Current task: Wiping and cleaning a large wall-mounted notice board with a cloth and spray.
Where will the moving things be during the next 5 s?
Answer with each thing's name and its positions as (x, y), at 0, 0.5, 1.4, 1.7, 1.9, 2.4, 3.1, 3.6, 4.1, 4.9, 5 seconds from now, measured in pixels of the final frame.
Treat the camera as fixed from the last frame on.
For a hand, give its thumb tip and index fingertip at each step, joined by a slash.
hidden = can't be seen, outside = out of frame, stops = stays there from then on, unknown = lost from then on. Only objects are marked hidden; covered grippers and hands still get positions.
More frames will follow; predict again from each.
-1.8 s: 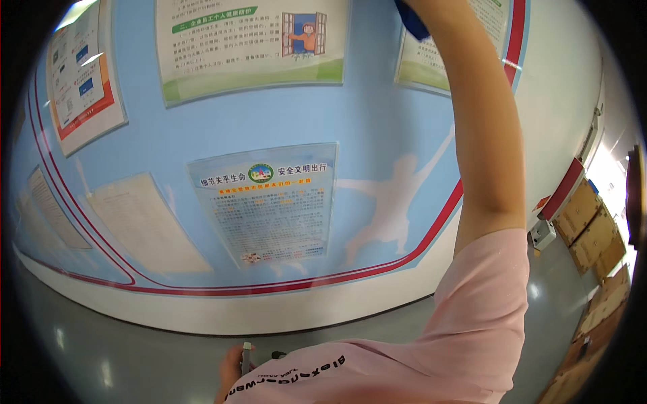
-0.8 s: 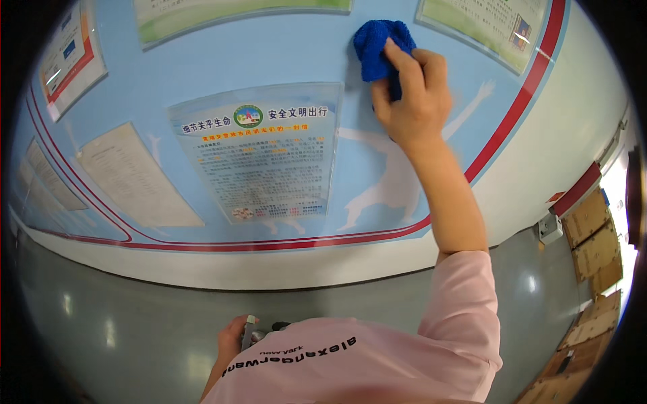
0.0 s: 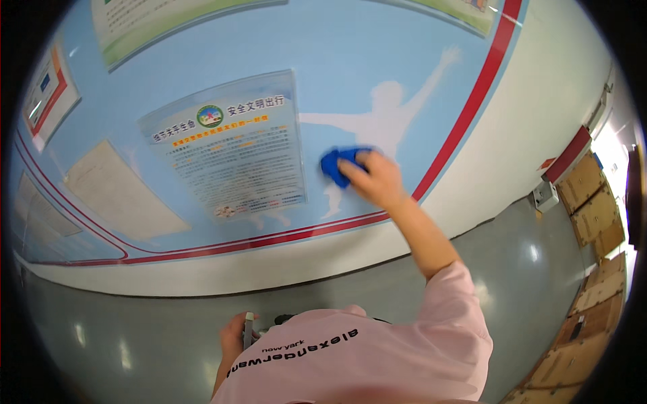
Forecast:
blue cleaning cloth: (342, 165) (344, 62) (478, 57) (465, 110) (421, 172) (448, 129) (488, 85) (392, 221) (350, 219) (356, 195) (395, 174)
right hand: (351, 176)/(336, 165) (351, 78)/(349, 57) (471, 61)/(484, 46) (458, 112)/(475, 101) (417, 175)/(432, 165) (443, 132)/(460, 119) (478, 88)/(497, 81) (397, 210)/(409, 211) (351, 216)/(363, 209) (361, 206)/(355, 191) (388, 185)/(395, 170)

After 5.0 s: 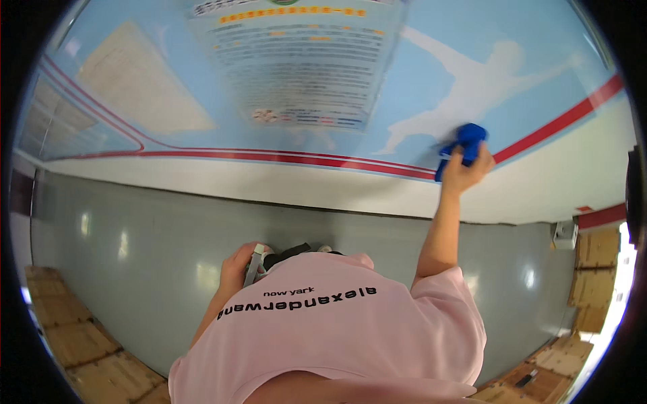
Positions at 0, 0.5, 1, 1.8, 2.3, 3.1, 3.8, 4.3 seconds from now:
blue cleaning cloth: (465, 142) (352, 150) (325, 145) (182, 142) (283, 156) outside (307, 157) outside
grey spray bottle: (256, 264) (247, 266) (238, 264) (180, 269) (192, 258) (203, 253) (208, 252) (208, 248)
left hand: (267, 274)/(261, 250) (260, 277)/(248, 251) (252, 273)/(239, 248) (190, 273)/(180, 256) (200, 266)/(191, 246) (211, 262)/(205, 241) (212, 261)/(209, 241) (215, 256)/(210, 238)
right hand: (453, 150)/(468, 138) (349, 157)/(358, 138) (327, 152)/(331, 131) (190, 150)/(175, 139) (281, 161)/(272, 157) outside (317, 168)/(310, 142) (485, 6)/outside

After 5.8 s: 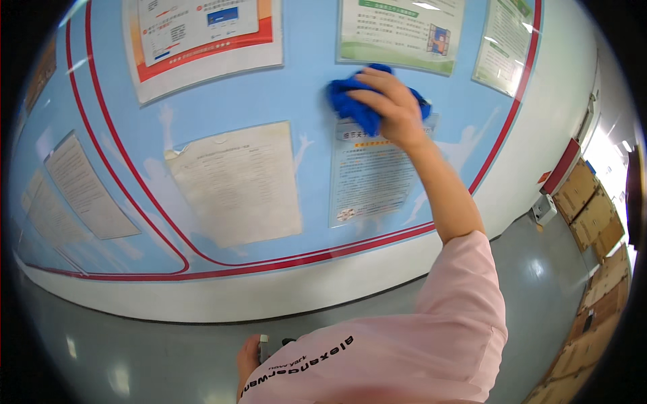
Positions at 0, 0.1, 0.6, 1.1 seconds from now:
blue cleaning cloth: (362, 99) (413, 93) (467, 68) (455, 131)
grey spray bottle: (264, 348) (267, 345) (274, 342) (277, 339)
left hand: (269, 355)/(261, 340) (272, 353)/(263, 337) (280, 351)/(271, 333) (282, 346)/(275, 330)
right hand: (364, 103)/(353, 91) (411, 101)/(411, 87) (460, 75)/(471, 56) (455, 143)/(456, 120)

